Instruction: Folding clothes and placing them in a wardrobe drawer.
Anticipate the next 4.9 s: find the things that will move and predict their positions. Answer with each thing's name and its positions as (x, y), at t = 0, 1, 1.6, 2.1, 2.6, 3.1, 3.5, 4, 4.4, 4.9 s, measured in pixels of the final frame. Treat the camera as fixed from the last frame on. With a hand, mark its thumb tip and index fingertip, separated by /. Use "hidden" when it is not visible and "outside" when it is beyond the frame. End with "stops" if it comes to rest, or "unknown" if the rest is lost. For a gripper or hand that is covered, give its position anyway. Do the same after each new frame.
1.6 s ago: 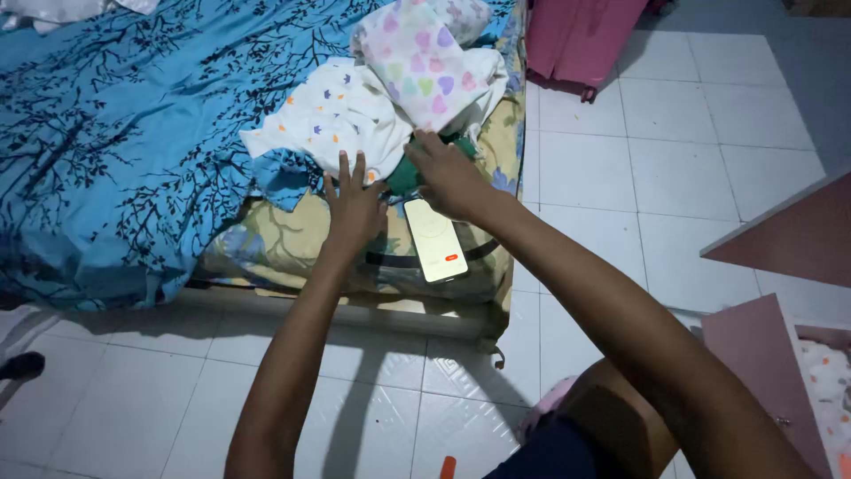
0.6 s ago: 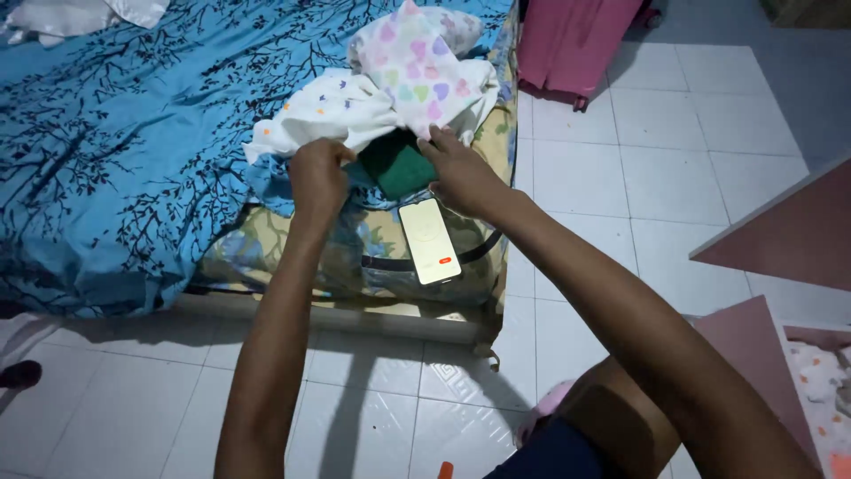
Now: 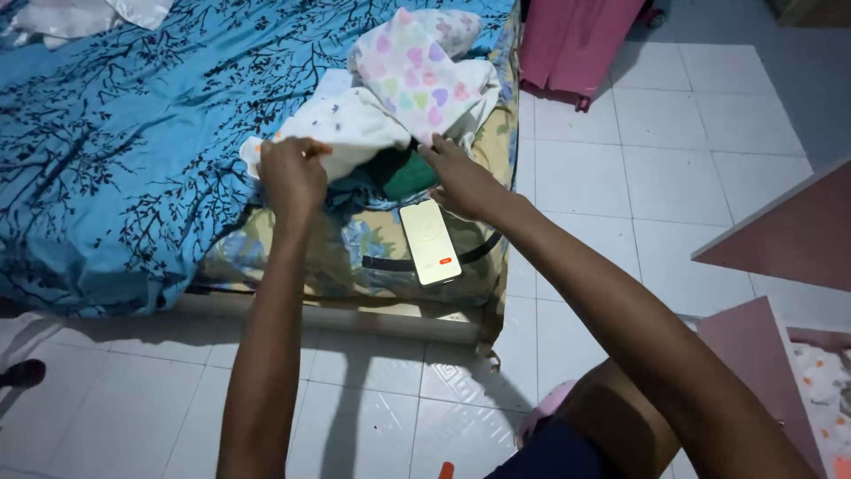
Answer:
green cloth: (403, 172) (429, 159) (430, 158) (449, 148) (682, 198) (834, 377) outside outside outside outside
left hand: (313, 157)/(325, 151) (415, 193)/(419, 181) (406, 199)/(400, 161) (417, 168)/(411, 139) (566, 177)/(557, 143) (780, 287)/(782, 267) (781, 401)/(792, 370) outside/(819, 453) outside/(847, 465) (801, 478)/(828, 442)
right hand: (432, 195)/(421, 145) (444, 196)/(443, 197) (441, 184)/(435, 176) (469, 160)/(453, 143) (681, 212)/(664, 182) outside/(837, 366) outside outside outside outside/(810, 458)

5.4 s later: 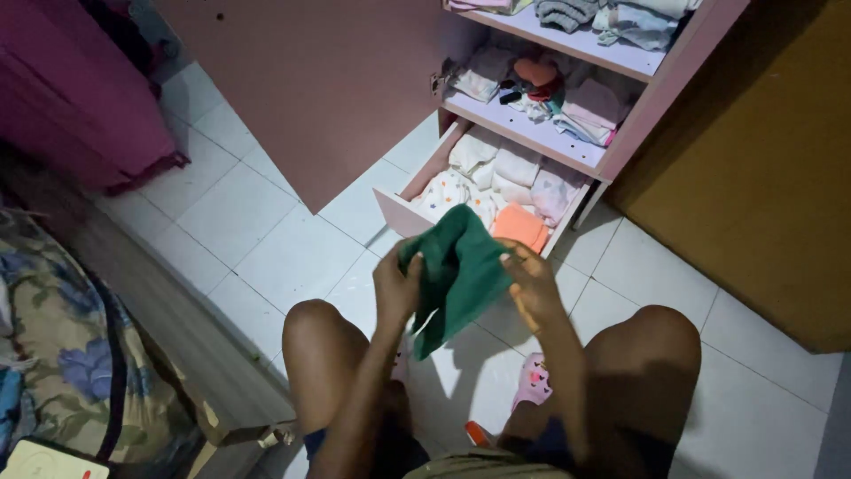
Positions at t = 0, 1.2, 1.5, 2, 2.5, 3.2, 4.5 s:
green cloth: (456, 273) (483, 224) (483, 220) (420, 229) (440, 220) (461, 235) (482, 228)
left hand: (418, 254)/(417, 241) (375, 171)/(382, 177) (372, 165)/(382, 170) (396, 148)/(408, 138) (388, 143)/(410, 149) (380, 133)/(401, 141) (384, 142)/(391, 150)
right hand: (501, 257)/(491, 243) (587, 184)/(577, 182) (584, 186)/(574, 183) (471, 277)/(461, 270) (469, 223)/(485, 177) (520, 273)/(513, 258) (571, 202)/(554, 210)

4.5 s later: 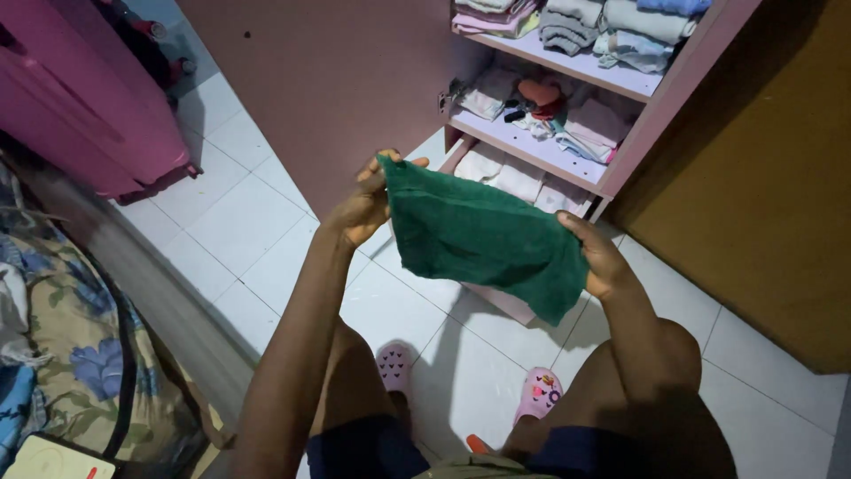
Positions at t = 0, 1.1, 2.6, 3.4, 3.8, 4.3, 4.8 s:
green cloth: (484, 239) (488, 234) (496, 266) (497, 261) (501, 251) (504, 244) (484, 232)
left hand: (391, 157)/(397, 165) (451, 189)/(455, 184) (495, 216)/(488, 208) (497, 217)/(491, 207) (484, 239)/(476, 211) (448, 225)/(445, 218) (445, 185)/(444, 161)
right hand: (569, 216)/(553, 224) (549, 204)/(545, 195) (515, 211)/(515, 200) (510, 218)/(517, 197) (521, 211)/(529, 194) (539, 207)/(548, 187) (547, 197)/(549, 179)

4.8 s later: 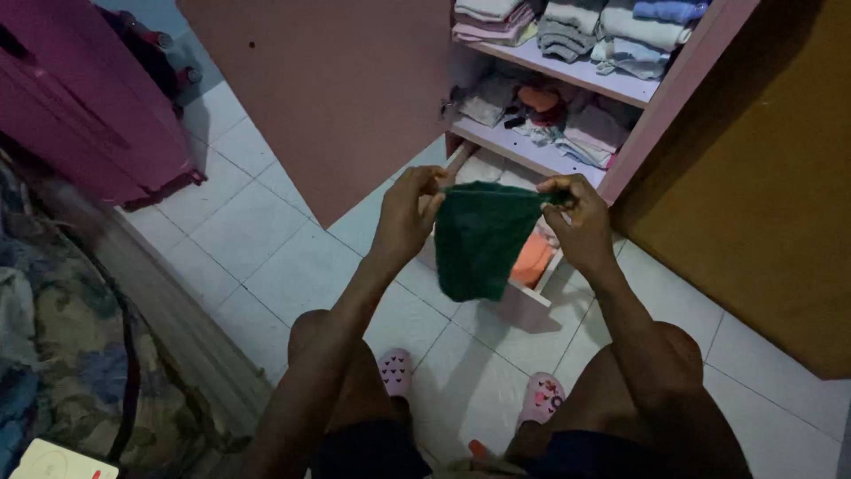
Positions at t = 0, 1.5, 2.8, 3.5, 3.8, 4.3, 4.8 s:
green cloth: (481, 239) (469, 246) (489, 256) (454, 261) (446, 249) (433, 242) (443, 250)
left hand: (444, 194)/(443, 172) (440, 207)/(444, 186) (466, 239)/(468, 191) (467, 214)/(465, 199) (449, 196)/(449, 184) (433, 191)/(428, 180) (459, 210)/(458, 197)
right hand: (543, 206)/(544, 189) (526, 213)/(530, 206) (496, 218)/(492, 204) (477, 239)/(480, 230) (477, 251)/(481, 240) (486, 288)/(489, 266) (445, 267)/(450, 240)

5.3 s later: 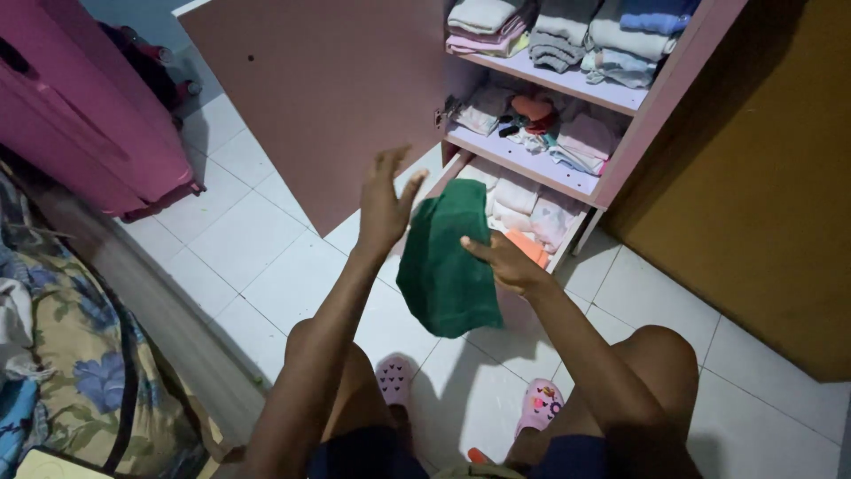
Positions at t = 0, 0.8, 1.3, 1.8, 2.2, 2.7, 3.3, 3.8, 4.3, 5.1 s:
green cloth: (448, 259) (467, 257) (468, 252) (475, 268) (472, 269) (469, 281) stops
left hand: (427, 172)/(411, 149) (435, 239)/(431, 225) (438, 237)/(418, 216) (443, 252)/(434, 229) (441, 268)/(436, 226) (435, 260)/(425, 239) (438, 278)/(429, 241) (433, 271)/(429, 254) (434, 264)/(428, 258) (421, 247)/(425, 246)
right hand: (464, 241)/(450, 238) (487, 238)/(478, 234) (505, 244)/(502, 235) (516, 260)/(526, 246) (513, 259)/(522, 231) (511, 257)/(522, 233) (500, 271)/(505, 243) (508, 265)/(509, 247) (512, 258)/(511, 246) (501, 276)/(504, 242)

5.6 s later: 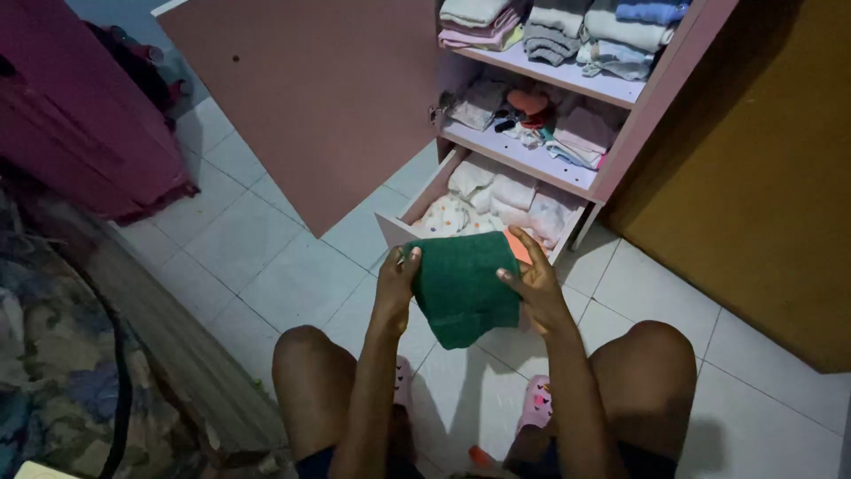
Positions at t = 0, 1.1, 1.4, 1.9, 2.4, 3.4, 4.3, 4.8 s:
green cloth: (465, 285) (462, 274) (461, 272) (465, 262) (467, 261) (474, 285) (473, 262) (484, 259)
left hand: (415, 247)/(422, 254) (445, 281)/(440, 241) (448, 296)/(436, 235) (442, 301)/(437, 234) (437, 289)/(433, 245) (447, 286)/(446, 267) (478, 306)/(494, 270) (465, 291)/(420, 264)
right hand: (497, 275)/(509, 228) (492, 288)/(492, 246) (486, 291)/(488, 244) (497, 282)/(493, 244) (495, 277)/(500, 250) (512, 254)/(510, 247) (523, 247)/(482, 246) (505, 260)/(496, 245)

